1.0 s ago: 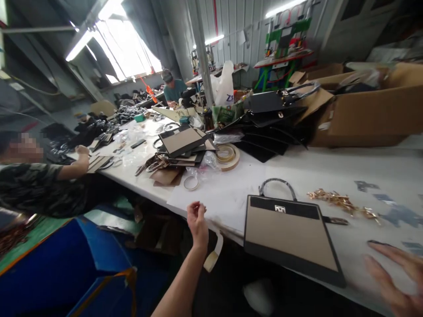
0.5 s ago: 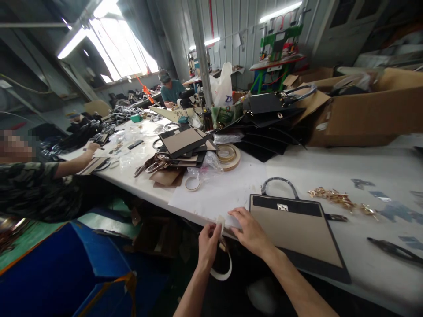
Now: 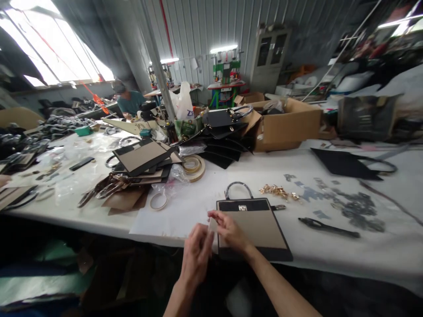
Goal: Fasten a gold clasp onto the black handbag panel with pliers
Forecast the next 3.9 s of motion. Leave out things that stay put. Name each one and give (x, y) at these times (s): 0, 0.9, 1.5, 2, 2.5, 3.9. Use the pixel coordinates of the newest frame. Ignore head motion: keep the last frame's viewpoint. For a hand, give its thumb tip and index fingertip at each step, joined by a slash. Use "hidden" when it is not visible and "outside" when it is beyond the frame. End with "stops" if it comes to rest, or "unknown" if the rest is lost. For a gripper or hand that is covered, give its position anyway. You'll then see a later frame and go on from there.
beige handbag panel with black trim and clasp: (254, 228) (254, 228) (254, 228) (254, 228) (254, 228) (248, 237)
cream strip of tape backing: (212, 228) (174, 257) (193, 295) (184, 311) (184, 299) (202, 302)
left hand: (212, 236)/(212, 245) (264, 244)/(258, 248) (259, 260)/(255, 265) (251, 241)/(254, 244) (248, 238)/(250, 239) (208, 238)/(202, 225)
right hand: (214, 229)/(209, 217) (267, 250)/(264, 248) (273, 274)/(262, 275) (247, 208)/(250, 211) (242, 211)/(244, 213) (248, 211)/(247, 205)

